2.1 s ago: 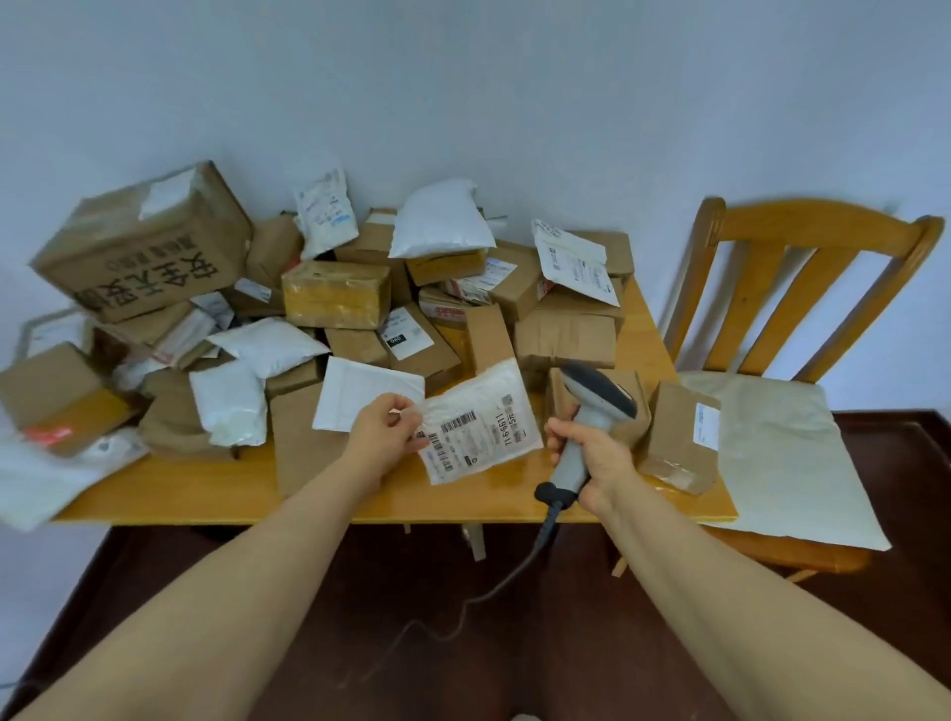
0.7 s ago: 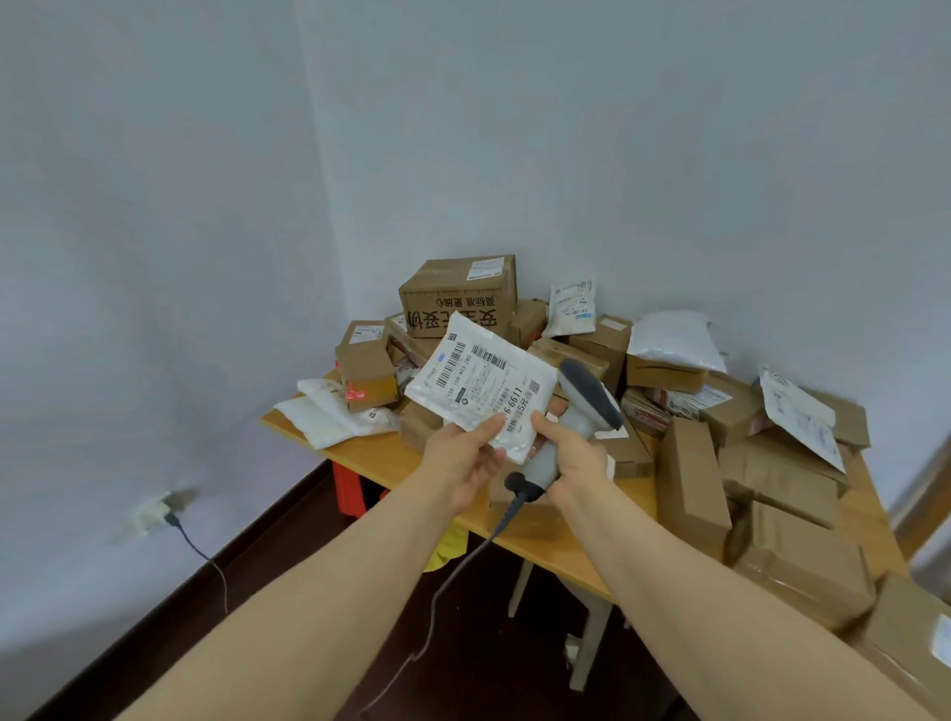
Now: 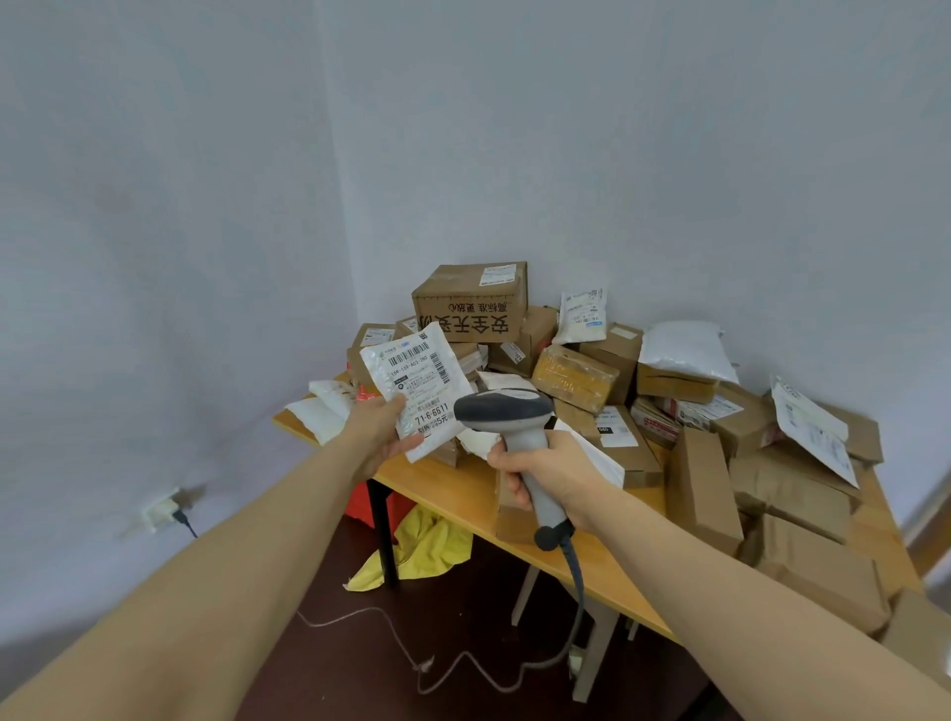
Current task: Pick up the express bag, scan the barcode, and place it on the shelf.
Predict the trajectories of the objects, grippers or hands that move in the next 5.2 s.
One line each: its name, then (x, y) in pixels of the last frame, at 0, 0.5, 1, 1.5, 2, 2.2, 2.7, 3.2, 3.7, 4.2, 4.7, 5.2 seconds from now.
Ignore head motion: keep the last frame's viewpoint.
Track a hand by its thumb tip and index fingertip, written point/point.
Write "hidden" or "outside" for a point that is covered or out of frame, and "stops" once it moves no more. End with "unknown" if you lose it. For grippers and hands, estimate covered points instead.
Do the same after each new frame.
gray handheld barcode scanner: (517, 439) (498, 433) (477, 435) (447, 453) (354, 573) outside hidden hidden hidden hidden hidden hidden
white express bag with barcode label: (418, 387) (386, 389) (370, 398) (341, 423) (248, 658) outside hidden hidden hidden hidden hidden hidden
left hand: (404, 398)/(413, 400) (370, 398)/(377, 404) (356, 406)/(365, 415) (331, 430)/(341, 438) (218, 661)/(236, 671) outside unknown
right hand: (484, 457)/(494, 460) (470, 466)/(482, 468) (456, 471)/(467, 471) (421, 482)/(431, 483) (323, 618)/(330, 594) outside unknown

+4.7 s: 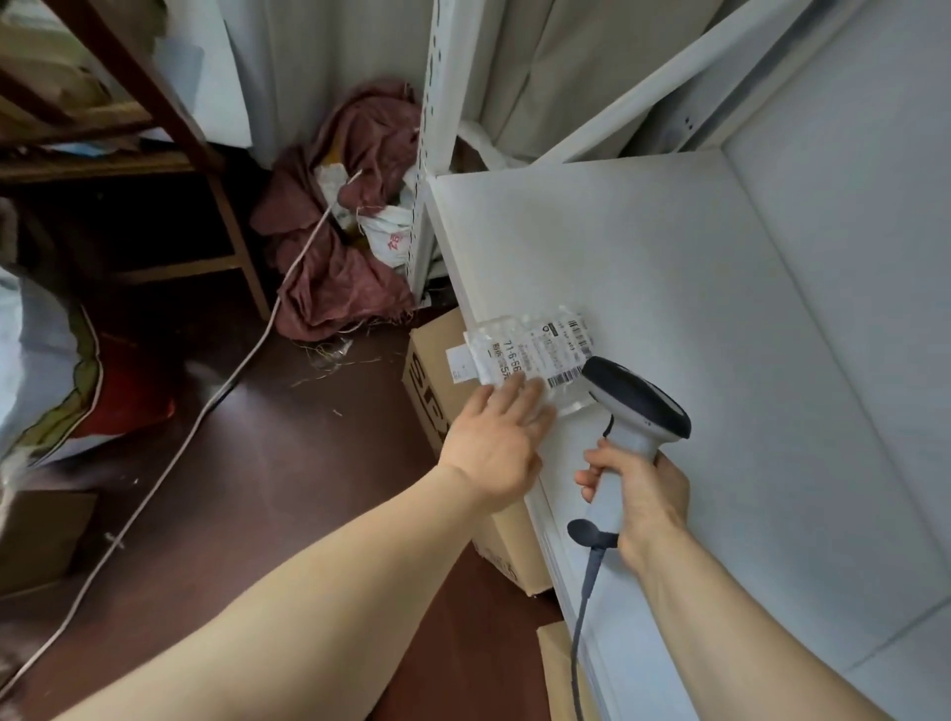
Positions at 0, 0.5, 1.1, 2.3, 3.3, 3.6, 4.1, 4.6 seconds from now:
gray handheld barcode scanner: (632, 430) (618, 386) (703, 574) hidden hidden hidden hidden hidden
white express bag with barcode label: (532, 358) (498, 247) stops
left hand: (536, 446)/(553, 390) (505, 318)/(505, 268) (520, 506)/(543, 402) unknown
right hand: (584, 459)/(598, 447) (570, 417)/(586, 405) (631, 608)/(656, 617) unknown

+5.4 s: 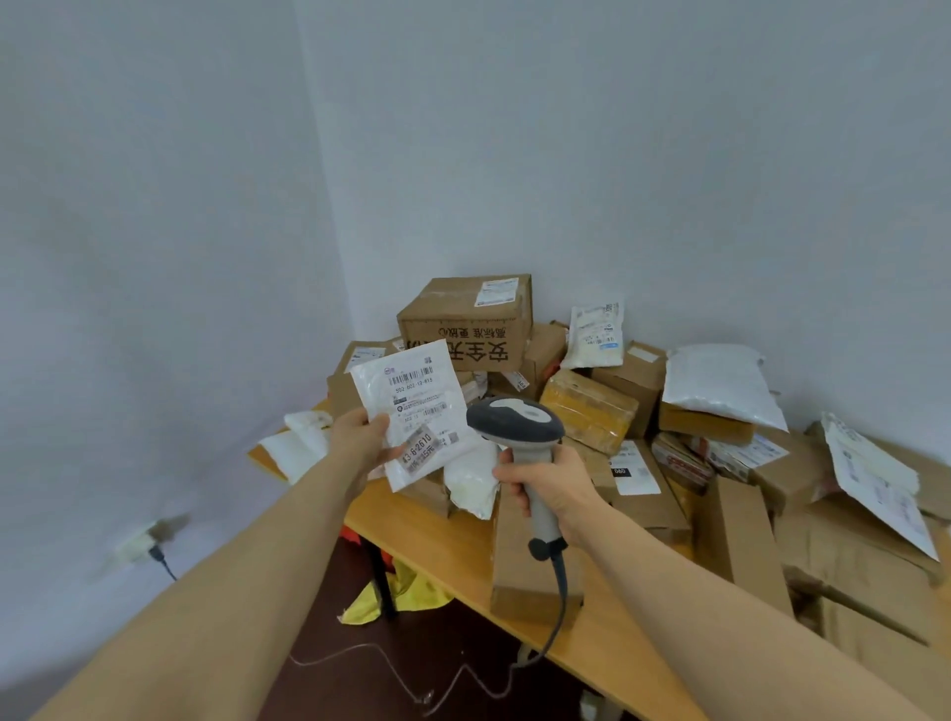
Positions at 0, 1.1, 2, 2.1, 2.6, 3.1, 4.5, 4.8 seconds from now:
gray handheld barcode scanner: (525, 447) (470, 458) outside hidden hidden hidden hidden hidden
flat white express bag with barcode label: (415, 412) (362, 466) hidden hidden hidden hidden hidden hidden
left hand: (383, 421)/(388, 417) (319, 466)/(326, 469) unknown
right hand: (494, 470)/(501, 463) (435, 475)/(453, 462) unknown

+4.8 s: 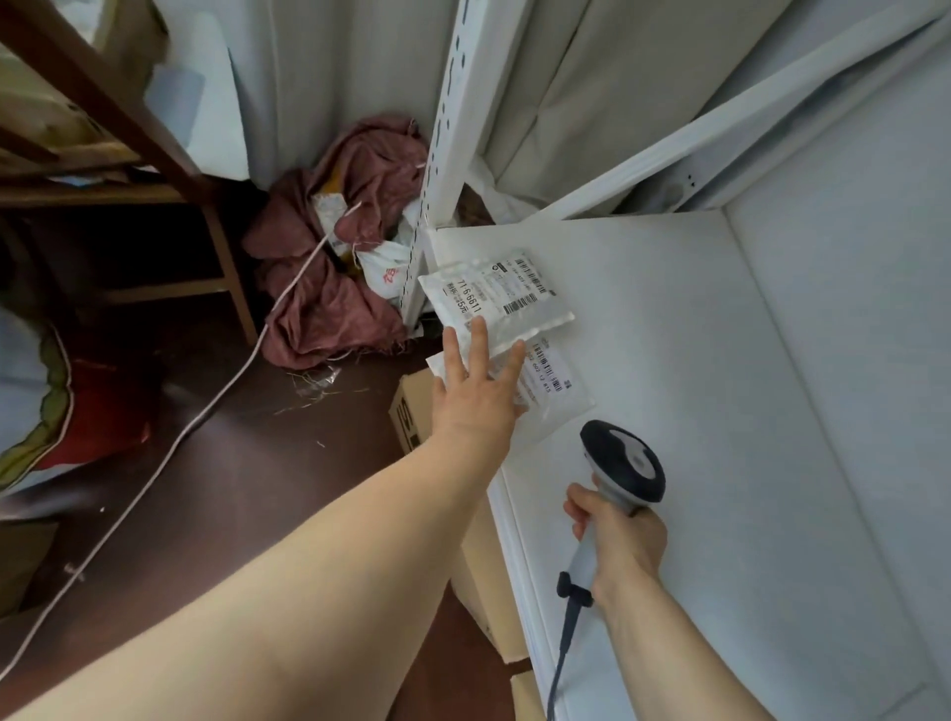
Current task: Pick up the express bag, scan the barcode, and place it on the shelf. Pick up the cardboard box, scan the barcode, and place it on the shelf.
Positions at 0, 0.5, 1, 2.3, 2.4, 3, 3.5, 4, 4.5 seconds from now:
white express bag with barcode label: (496, 299) (504, 265) (508, 271) (508, 271) (508, 271) hidden hidden hidden hidden
flat white express bag with barcode label: (528, 385) (533, 377) (524, 356) outside outside hidden hidden hidden hidden
left hand: (517, 398)/(517, 331) (498, 363)/(509, 301) (518, 396)/(540, 353) unknown

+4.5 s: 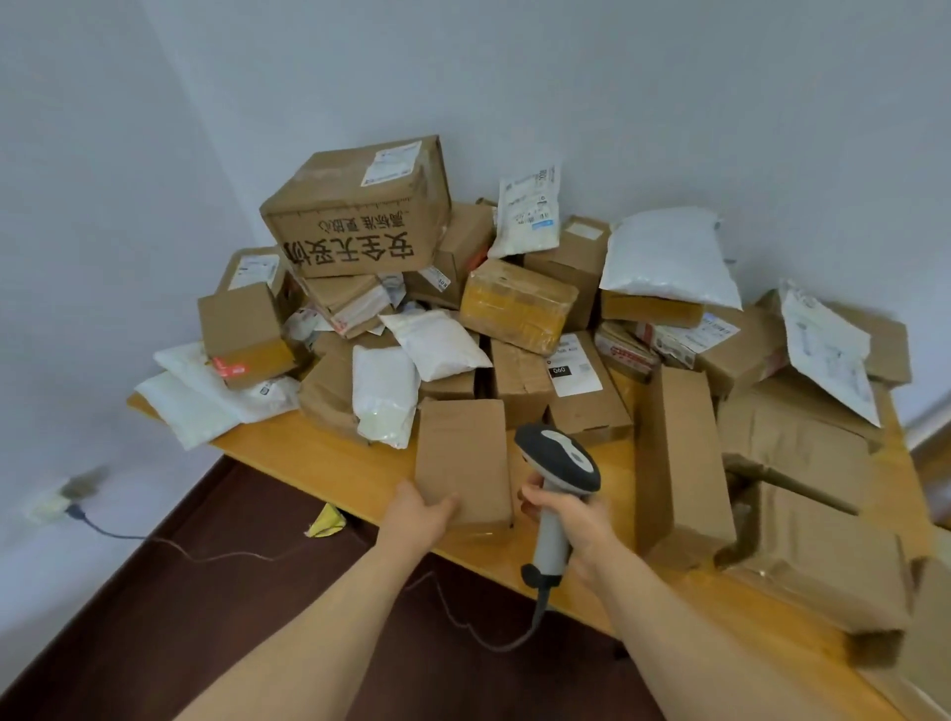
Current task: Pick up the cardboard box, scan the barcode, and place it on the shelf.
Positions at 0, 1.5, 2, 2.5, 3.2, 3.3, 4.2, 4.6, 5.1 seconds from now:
gray handheld barcode scanner: (559, 482) (582, 515) (609, 498) (615, 515) (571, 508) (572, 495) (361, 372) (338, 385) (196, 541)
small brown cardboard box with yellow tape: (464, 464) (457, 499) (483, 535) (491, 523) (477, 530) (476, 509) (212, 371) (190, 397) (31, 623)
left hand: (463, 496)/(422, 486) (464, 537)/(418, 510) (454, 544)/(446, 520) (428, 482)/(377, 474) (479, 535)/(467, 536) (473, 529)/(463, 529) (221, 394)/(182, 384) (172, 423)/(179, 421) outside/(8, 633)
right hand: (517, 497)/(526, 485) (542, 533)/(551, 515) (566, 504)/(584, 495) (586, 534)/(594, 533) (539, 530)/(557, 499) (537, 510)/(554, 484) (317, 422)/(337, 416) (285, 439)/(306, 413) (133, 611)/(157, 574)

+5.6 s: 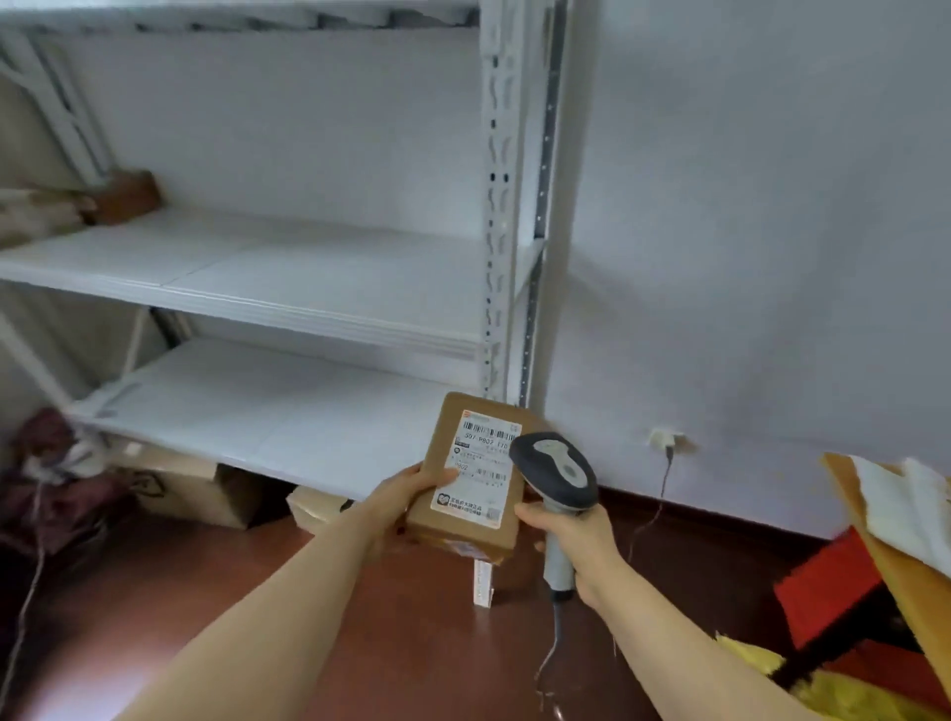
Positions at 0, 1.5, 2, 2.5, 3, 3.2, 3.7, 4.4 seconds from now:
gray handheld barcode scanner: (557, 492) (131, 178) (150, 192) (149, 196) (161, 196) (172, 197) (180, 201) (188, 197)
small brown cardboard box with yellow tape: (475, 476) (58, 180) (68, 164) (71, 178) (94, 172) (79, 160) (89, 157) (66, 156)
left hand: (462, 480)/(461, 477) (71, 186)/(75, 206) (106, 180)/(113, 196) (84, 183)/(98, 207) (138, 198)/(121, 190) (149, 209)/(153, 188) (155, 214)/(157, 182) (205, 223)/(212, 196)
right hand: (513, 516)/(527, 501) (105, 179)/(116, 186) (132, 194)/(142, 203) (131, 198)/(140, 206) (143, 196)/(152, 205) (155, 198)/(165, 206) (165, 201)/(174, 208) (171, 198)/(183, 207)

